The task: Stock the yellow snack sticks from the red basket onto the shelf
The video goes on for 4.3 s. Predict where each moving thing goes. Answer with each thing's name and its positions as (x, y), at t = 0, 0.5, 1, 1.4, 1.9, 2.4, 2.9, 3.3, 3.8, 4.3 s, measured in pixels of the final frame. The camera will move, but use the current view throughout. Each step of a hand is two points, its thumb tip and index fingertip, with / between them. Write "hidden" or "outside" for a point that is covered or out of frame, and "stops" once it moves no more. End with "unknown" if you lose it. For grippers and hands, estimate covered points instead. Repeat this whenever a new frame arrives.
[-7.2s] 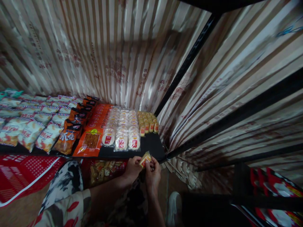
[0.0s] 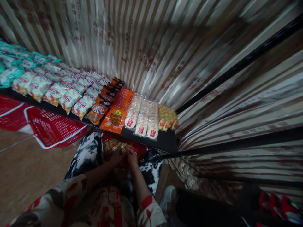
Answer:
yellow snack stick packet: (124, 149) (126, 153) (127, 152) (130, 151) (142, 150) (154, 148) (164, 145) (170, 141) (172, 138) (175, 132)
right hand: (127, 151)/(125, 148) (129, 152)/(127, 150) (132, 155)/(129, 151) (131, 158)/(132, 152) (142, 157)/(144, 151) (152, 153)/(155, 151) (162, 150)/(164, 148) (168, 145)/(170, 143) (170, 142)/(172, 140) (173, 138)/(175, 135)

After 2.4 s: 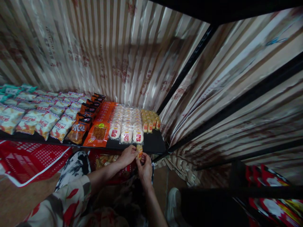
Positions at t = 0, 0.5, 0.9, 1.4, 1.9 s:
yellow snack stick packet: (139, 151) (149, 147) (154, 141) (156, 138) (158, 132)
left hand: (137, 152)/(137, 152) (146, 150)/(148, 148) (152, 146)/(153, 142) (155, 142)/(157, 141) (157, 137)/(160, 138)
right hand: (138, 157)/(141, 154) (147, 151)/(149, 150) (152, 146)/(155, 144) (155, 143)/(157, 139) (157, 137)/(159, 134)

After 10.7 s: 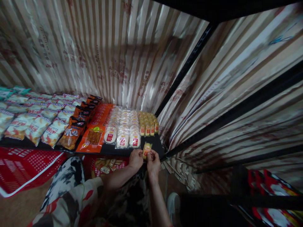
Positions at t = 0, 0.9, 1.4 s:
yellow snack stick packet: (147, 151) (151, 145) (153, 144)
left hand: (140, 154)/(143, 153) (148, 148)/(149, 149) (151, 145)/(152, 147)
right hand: (149, 152)/(150, 151) (152, 148)/(153, 146) (153, 147)/(153, 146)

